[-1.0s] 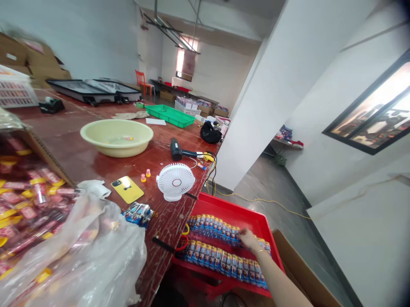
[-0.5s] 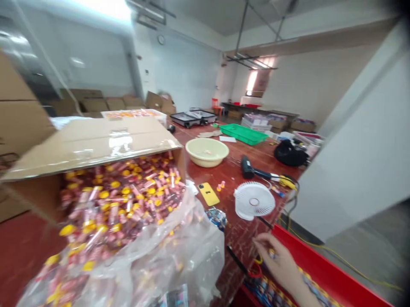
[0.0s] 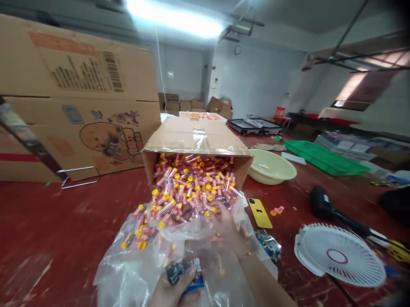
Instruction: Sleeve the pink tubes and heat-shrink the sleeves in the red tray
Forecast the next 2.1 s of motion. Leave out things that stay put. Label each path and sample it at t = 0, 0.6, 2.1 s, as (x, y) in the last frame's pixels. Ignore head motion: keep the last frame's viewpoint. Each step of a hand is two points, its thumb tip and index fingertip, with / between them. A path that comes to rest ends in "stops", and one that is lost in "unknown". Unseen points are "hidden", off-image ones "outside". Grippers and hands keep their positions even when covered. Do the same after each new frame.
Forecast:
stack of blue printed sleeves: (184, 275) (187, 269) (194, 263)
pink tube with yellow cap: hidden (206, 233) (212, 258)
left hand: (194, 265)/(195, 263) (204, 268)/(199, 264) (210, 260)/(211, 262)
right hand: (208, 212)/(209, 207) (211, 231)/(211, 229) (200, 274)/(209, 252)

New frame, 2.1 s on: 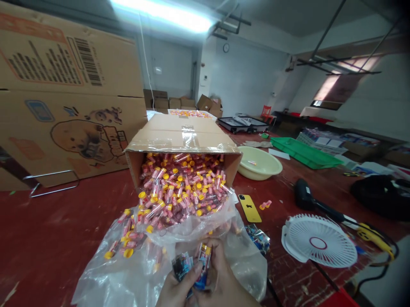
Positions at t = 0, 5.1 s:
right hand: (191, 278)/(201, 254) (171, 218)/(167, 210)

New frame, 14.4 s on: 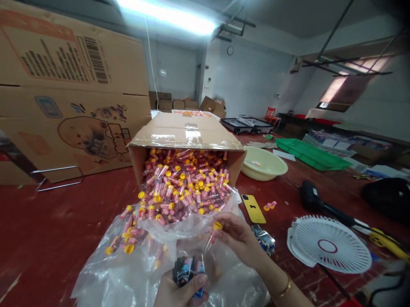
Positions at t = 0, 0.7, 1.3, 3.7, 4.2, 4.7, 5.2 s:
stack of blue printed sleeves: hidden (189, 269) (195, 272) hidden (171, 276) (174, 279) (176, 275)
pink tube with yellow cap: (213, 236) (205, 251) (212, 269) hidden hidden hidden hidden
pink tube with yellow cap: hidden hidden hidden hidden (194, 226) (190, 246) (197, 263)
right hand: (217, 234)/(216, 224) (209, 245)/(210, 242) (204, 292)/(213, 264) (229, 238)/(227, 238) (193, 228)/(198, 214) (189, 253)/(194, 237) (189, 297)/(191, 259)

